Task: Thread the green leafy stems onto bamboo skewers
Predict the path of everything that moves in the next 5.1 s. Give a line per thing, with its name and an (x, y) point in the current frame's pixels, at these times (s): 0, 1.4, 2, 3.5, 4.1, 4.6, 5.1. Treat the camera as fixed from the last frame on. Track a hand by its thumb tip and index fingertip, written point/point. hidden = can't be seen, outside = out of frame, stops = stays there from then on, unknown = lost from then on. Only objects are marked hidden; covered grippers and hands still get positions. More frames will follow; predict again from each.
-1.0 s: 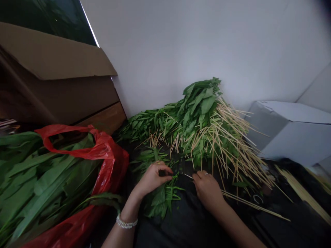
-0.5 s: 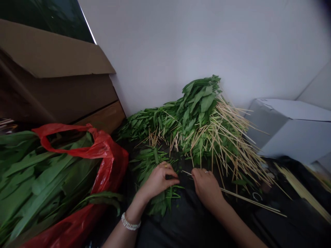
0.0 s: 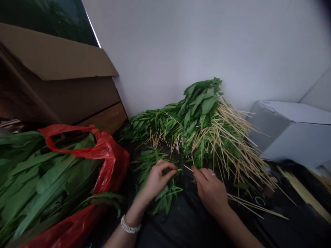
bamboo skewer: (191, 170) (184, 175) (185, 176) (216, 166) (213, 165) (201, 167) (191, 171)
green leafy stem: (167, 187) (167, 186) (168, 185) (198, 187) (196, 184) (184, 183) (177, 178)
left hand: (178, 172)/(178, 171) (177, 170)/(178, 168) (179, 171)/(180, 171) (177, 170)/(179, 169) (174, 175)/(181, 175) (167, 164)/(172, 160) (171, 163)/(168, 163)
right hand: (197, 176)/(192, 168) (192, 182)/(185, 173) (190, 182)/(184, 175) (217, 174)/(212, 168) (215, 175)/(210, 169) (206, 177)/(200, 171) (198, 179)/(192, 174)

